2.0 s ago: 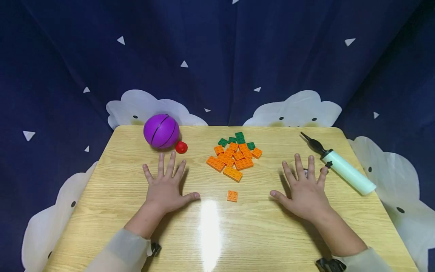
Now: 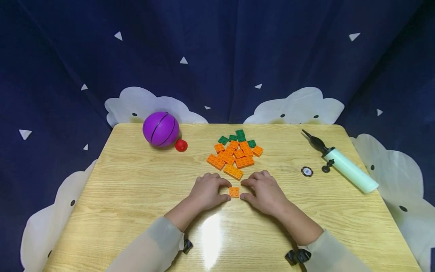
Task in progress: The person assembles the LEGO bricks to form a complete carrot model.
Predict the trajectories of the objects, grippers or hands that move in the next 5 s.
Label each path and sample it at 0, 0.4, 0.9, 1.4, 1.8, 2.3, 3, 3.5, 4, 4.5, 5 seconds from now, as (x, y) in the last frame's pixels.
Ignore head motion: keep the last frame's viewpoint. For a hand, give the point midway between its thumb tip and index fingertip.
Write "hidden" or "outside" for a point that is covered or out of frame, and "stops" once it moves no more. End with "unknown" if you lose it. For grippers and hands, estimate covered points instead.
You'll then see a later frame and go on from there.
long orange brick: (245, 162) (245, 162) (245, 162) (244, 162) (247, 165) (251, 166) (248, 175) (241, 182) (237, 187) stops
right hand: (243, 189) (249, 177) (250, 166) (250, 163) (253, 167) (256, 168) (254, 177) (247, 183) (242, 186) (240, 188) (240, 189)

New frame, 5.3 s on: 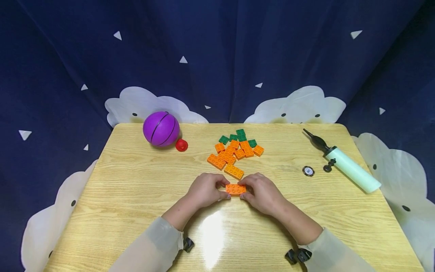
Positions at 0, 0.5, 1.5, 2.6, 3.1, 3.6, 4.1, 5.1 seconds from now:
long orange brick: (216, 162) (216, 162) (216, 162) (216, 162) (217, 162) (217, 165) (215, 169) (217, 178)
left hand: (231, 191) (231, 192) (228, 188) (214, 163) (215, 160) (214, 164) (212, 168) (215, 177)

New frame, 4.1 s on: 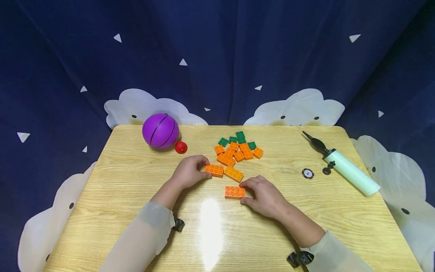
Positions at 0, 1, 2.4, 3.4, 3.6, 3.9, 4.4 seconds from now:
long orange brick: (214, 171) (217, 180) (225, 188) stops
left hand: (212, 170) (214, 179) (225, 190) stops

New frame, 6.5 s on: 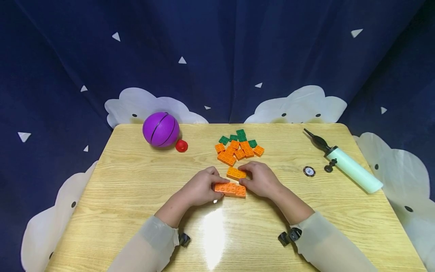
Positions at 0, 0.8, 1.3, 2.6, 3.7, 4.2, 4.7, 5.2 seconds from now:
long yellow-orange brick: (237, 174) (244, 178) (248, 183) (246, 189) stops
right hand: (241, 173) (247, 178) (250, 183) (247, 191) (247, 187) (252, 172) (256, 163) (259, 156)

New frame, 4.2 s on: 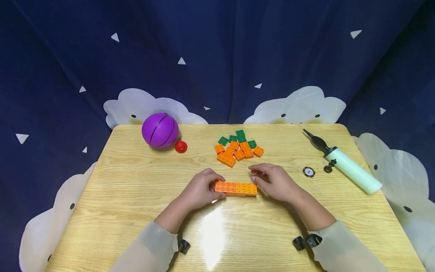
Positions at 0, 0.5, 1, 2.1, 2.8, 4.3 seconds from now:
small square orange brick: (258, 152) (258, 152) (258, 153) (259, 153) (261, 159) (255, 180)
right hand: (252, 173) (256, 164) (259, 156) (261, 152) (262, 157) (255, 179)

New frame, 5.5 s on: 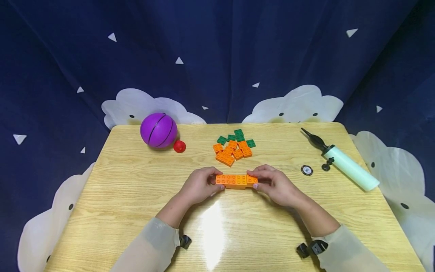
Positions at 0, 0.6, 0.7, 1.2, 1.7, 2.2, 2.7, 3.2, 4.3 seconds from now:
right hand: (252, 179) (252, 180) (252, 179) (252, 171) (252, 163) (252, 158) (250, 154) (250, 157) (252, 161)

